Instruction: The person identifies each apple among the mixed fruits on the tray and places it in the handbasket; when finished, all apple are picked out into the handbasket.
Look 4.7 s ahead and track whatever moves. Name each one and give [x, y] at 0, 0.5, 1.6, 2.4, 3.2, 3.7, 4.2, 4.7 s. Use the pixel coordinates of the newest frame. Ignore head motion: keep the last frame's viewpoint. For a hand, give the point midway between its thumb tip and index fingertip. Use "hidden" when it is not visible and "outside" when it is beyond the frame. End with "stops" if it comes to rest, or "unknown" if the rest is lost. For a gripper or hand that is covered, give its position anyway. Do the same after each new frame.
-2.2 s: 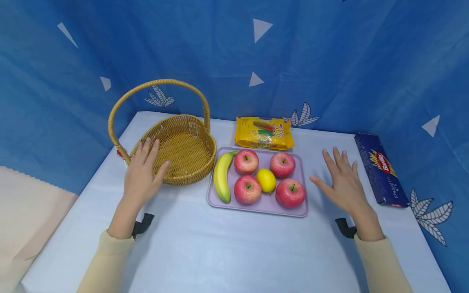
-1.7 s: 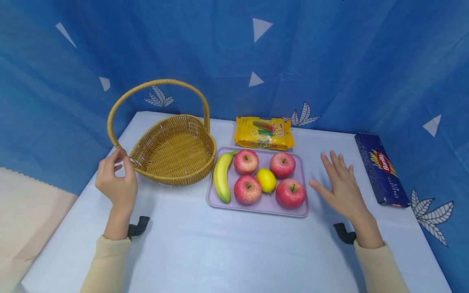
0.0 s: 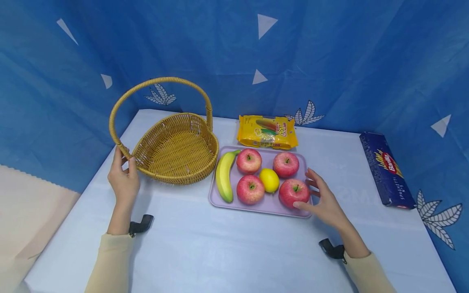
red apple: [294, 194] [294, 194] [294, 194] [299, 185] [261, 155] [208, 133] [175, 135] [168, 137]
right hand: [302, 186] [298, 190] [295, 194] [301, 185] [261, 153] [207, 132] [173, 133] [166, 137]

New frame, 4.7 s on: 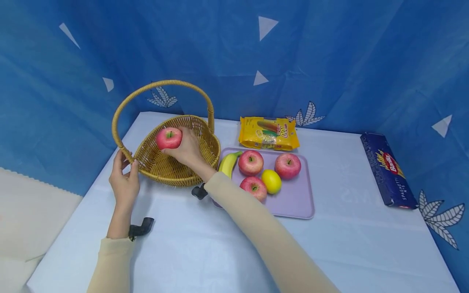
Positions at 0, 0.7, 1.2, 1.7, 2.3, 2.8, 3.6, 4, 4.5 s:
right hand: [168, 139] [167, 149] [168, 148] [167, 147] [165, 145] [174, 158] [273, 152] [303, 145] [302, 147]

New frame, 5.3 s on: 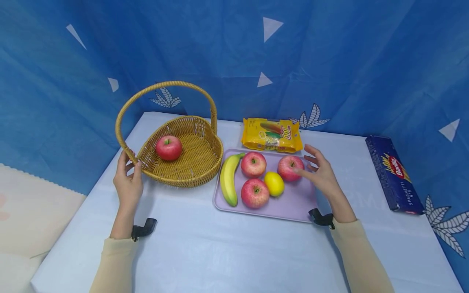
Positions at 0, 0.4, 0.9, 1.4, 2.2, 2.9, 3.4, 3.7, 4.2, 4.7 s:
red apple: [290, 168] [290, 168] [290, 168] [291, 169] [292, 168] [297, 160] [293, 153] [279, 151] [235, 147] [194, 150]
right hand: [301, 156] [298, 160] [295, 164] [294, 165] [295, 165] [301, 157] [297, 149] [282, 147] [236, 143] [193, 145]

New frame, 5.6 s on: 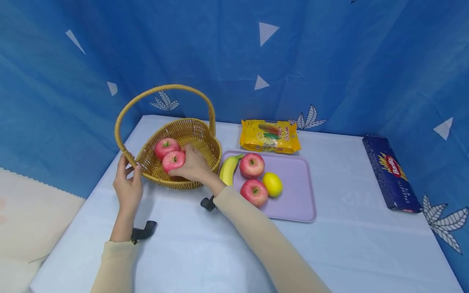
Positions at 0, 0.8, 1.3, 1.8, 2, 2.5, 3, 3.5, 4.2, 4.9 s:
right hand: [171, 163] [168, 168] [170, 164] [180, 163] [201, 161] [254, 143] [259, 149] [258, 152] [254, 159] [251, 163]

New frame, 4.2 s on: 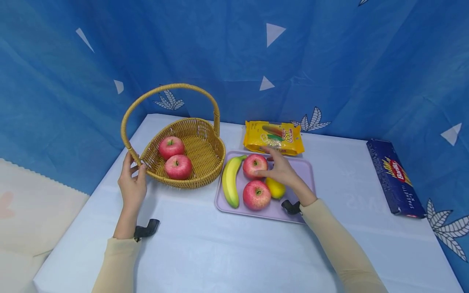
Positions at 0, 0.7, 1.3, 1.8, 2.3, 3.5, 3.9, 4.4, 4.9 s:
red apple: [255, 167] [255, 166] [255, 166] [258, 158] [233, 150] [193, 140] stops
right hand: [257, 160] [254, 164] [254, 164] [258, 154] [232, 147] [192, 137] stops

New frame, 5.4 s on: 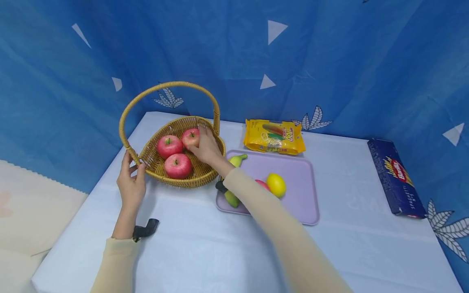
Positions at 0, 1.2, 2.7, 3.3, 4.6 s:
red apple: [262, 186] [262, 186] [262, 186] [262, 186] [259, 195]
right hand: [191, 134] [264, 163] [260, 184] [255, 192] [254, 195]

